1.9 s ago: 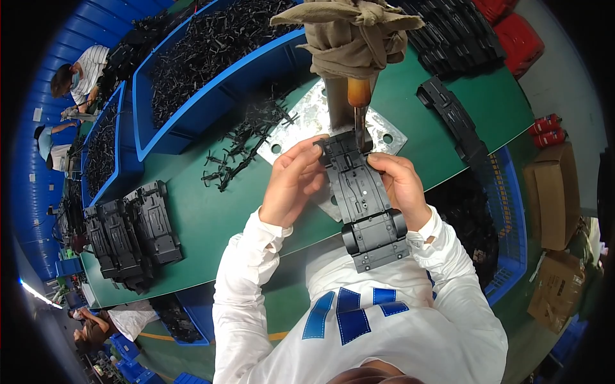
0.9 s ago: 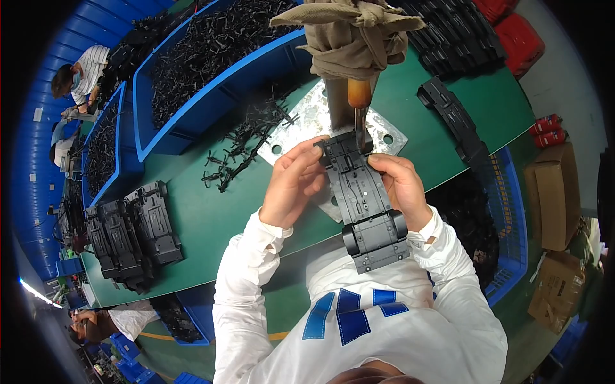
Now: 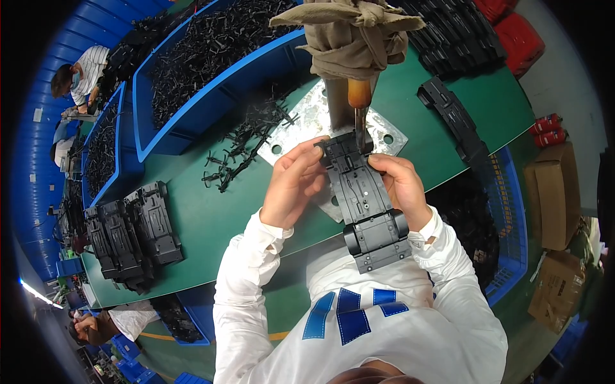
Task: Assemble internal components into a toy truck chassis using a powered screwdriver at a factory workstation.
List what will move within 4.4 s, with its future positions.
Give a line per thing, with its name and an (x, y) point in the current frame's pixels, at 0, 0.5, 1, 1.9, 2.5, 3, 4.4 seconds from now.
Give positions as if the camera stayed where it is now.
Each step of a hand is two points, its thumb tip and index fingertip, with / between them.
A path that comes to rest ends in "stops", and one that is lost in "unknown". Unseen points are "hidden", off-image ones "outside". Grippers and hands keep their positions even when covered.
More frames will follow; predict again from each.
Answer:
black toy truck chassis: (363, 201) (362, 201) (364, 201) (367, 229) (408, 343) (418, 356) (401, 353)
right hand: (375, 160)/(362, 159) (375, 159)/(362, 158) (376, 160)/(362, 159) (383, 198)/(372, 202) (431, 333)/(425, 329) (438, 338)/(433, 342) (421, 333)/(419, 338)

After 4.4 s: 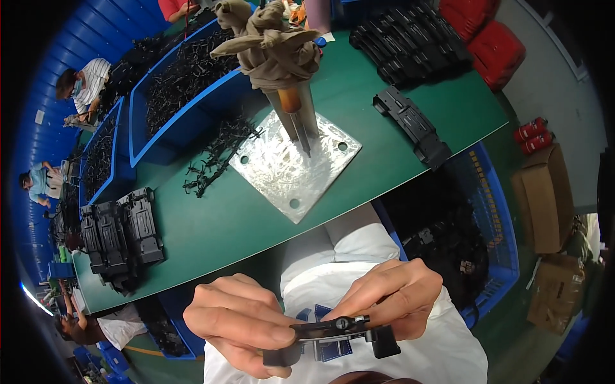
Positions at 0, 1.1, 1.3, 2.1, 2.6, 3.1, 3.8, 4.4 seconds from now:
black toy truck chassis: (332, 336) (311, 329) (311, 333) (300, 340) (302, 257) (305, 260) (305, 261) (306, 253)
left hand: (300, 367)/(281, 332) (272, 363)/(255, 314) (273, 366)/(256, 319) (266, 366)/(232, 327) (261, 240)/(266, 201) (266, 237)/(271, 202) (266, 237)/(271, 202) (294, 263)/(282, 230)
right hand: (365, 323)/(352, 322) (360, 318)/(339, 314) (356, 322)/(338, 317) (349, 329)/(327, 324) (332, 236)/(309, 230) (332, 234)/(310, 229) (333, 235)/(311, 228) (329, 229)/(313, 219)

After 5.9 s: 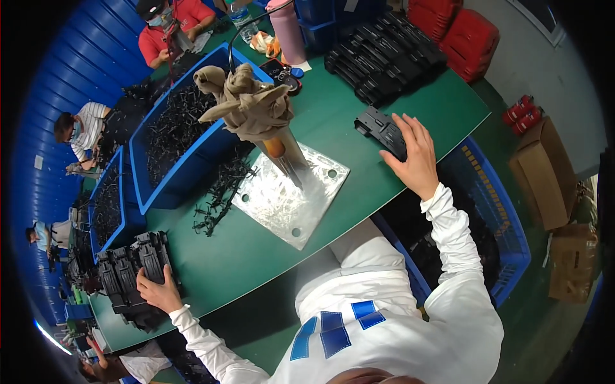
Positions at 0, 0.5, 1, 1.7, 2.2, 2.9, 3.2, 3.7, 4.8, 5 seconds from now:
black toy truck chassis: (389, 137) (384, 157) (371, 251) (346, 260) (344, 259) (338, 258) (336, 261) (328, 266) (307, 266) (306, 269)
small black plastic axle part: hidden hidden (213, 216) (248, 235) (251, 232) (250, 233) (246, 233) (240, 231) (296, 257) (296, 257)
left hand: (163, 267)/(141, 269) (182, 260)/(166, 254) (224, 218)/(215, 214) (249, 243)/(239, 238) (250, 244)/(245, 236) (253, 240)/(248, 233) (248, 240)/(244, 234) (236, 237)/(233, 232) (289, 267)/(288, 256) (288, 268)/(288, 257)
right hand: (389, 150)/(399, 115) (388, 168)/(387, 128) (361, 242)/(354, 217) (344, 255)/(342, 222) (342, 254)/(342, 227) (336, 249)/(334, 224) (333, 250)/(331, 227) (325, 254)/(320, 225) (306, 271)/(301, 237) (307, 272)/(301, 238)

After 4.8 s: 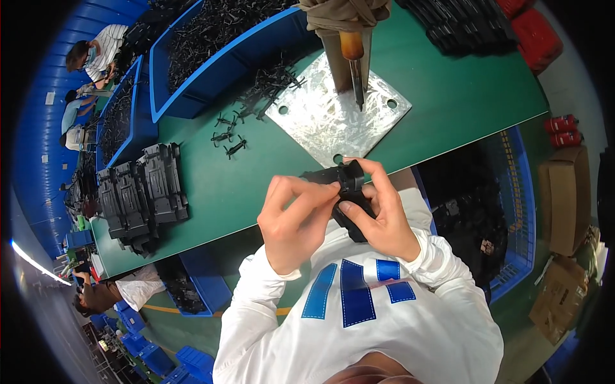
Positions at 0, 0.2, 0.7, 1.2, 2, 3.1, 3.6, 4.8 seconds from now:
black toy truck chassis: (348, 202) (348, 204) (351, 203) (356, 206) (363, 210) (366, 212) (366, 202) (360, 193)
left hand: (327, 198)/(333, 184) (326, 199)/(333, 185) (329, 200)/(336, 187) (338, 210)/(354, 192) (336, 208)/(342, 194) (344, 208)/(343, 179) (350, 193)/(344, 171) (341, 189)/(335, 171)
right hand: (345, 206)/(347, 165) (346, 208)/(348, 166) (344, 204)/(354, 171) (358, 183)/(365, 178) (379, 179)/(380, 178) (369, 182)/(371, 178) (371, 182)/(374, 149) (352, 215)/(345, 184)

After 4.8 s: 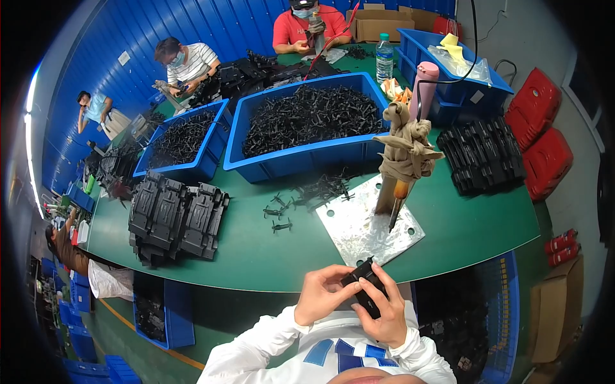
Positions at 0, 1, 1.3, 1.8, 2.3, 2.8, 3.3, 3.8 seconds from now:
black toy truck chassis: (370, 291) (371, 293) (372, 299) (396, 296) (398, 281) stops
left hand: (357, 284)/(356, 271) (353, 280)/(358, 270) (354, 285)/(359, 275) (366, 260)/(371, 251) (371, 235)/(370, 225) (369, 238)/(362, 245) (368, 232)/(359, 245) (364, 232)/(358, 246)
right hand: (358, 306)/(363, 281) (359, 301)/(362, 276) (361, 305)/(363, 280) (407, 267)/(387, 256) (410, 249)/(386, 244) (406, 251)/(382, 244) stops

